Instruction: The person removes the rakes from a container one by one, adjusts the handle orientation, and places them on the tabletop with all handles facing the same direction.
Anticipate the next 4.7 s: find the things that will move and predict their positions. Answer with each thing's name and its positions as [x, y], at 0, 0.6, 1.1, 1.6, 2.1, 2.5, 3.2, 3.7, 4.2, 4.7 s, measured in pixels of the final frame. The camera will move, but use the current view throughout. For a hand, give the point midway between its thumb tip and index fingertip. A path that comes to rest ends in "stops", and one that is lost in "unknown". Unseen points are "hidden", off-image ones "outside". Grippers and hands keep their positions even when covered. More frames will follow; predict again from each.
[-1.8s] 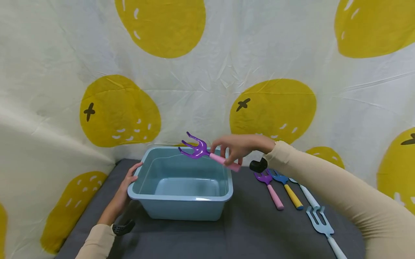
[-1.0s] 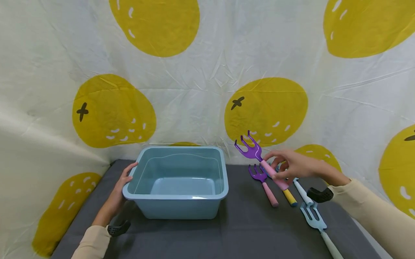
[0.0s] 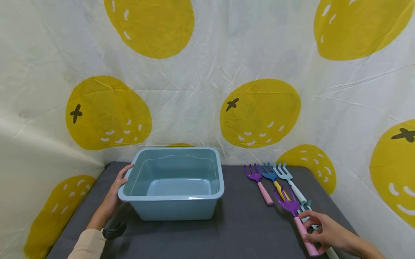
purple rake with pink handle: [296, 217] [298, 229] stops
right hand: [305, 229] [307, 242] [309, 246] unknown

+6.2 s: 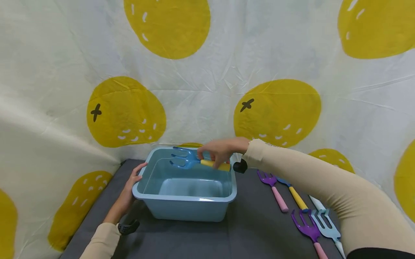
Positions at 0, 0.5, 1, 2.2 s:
blue rake with yellow handle: [200, 161] [236, 155] [270, 170] [294, 233]
right hand: [212, 166] [248, 162] [281, 179] [302, 247]

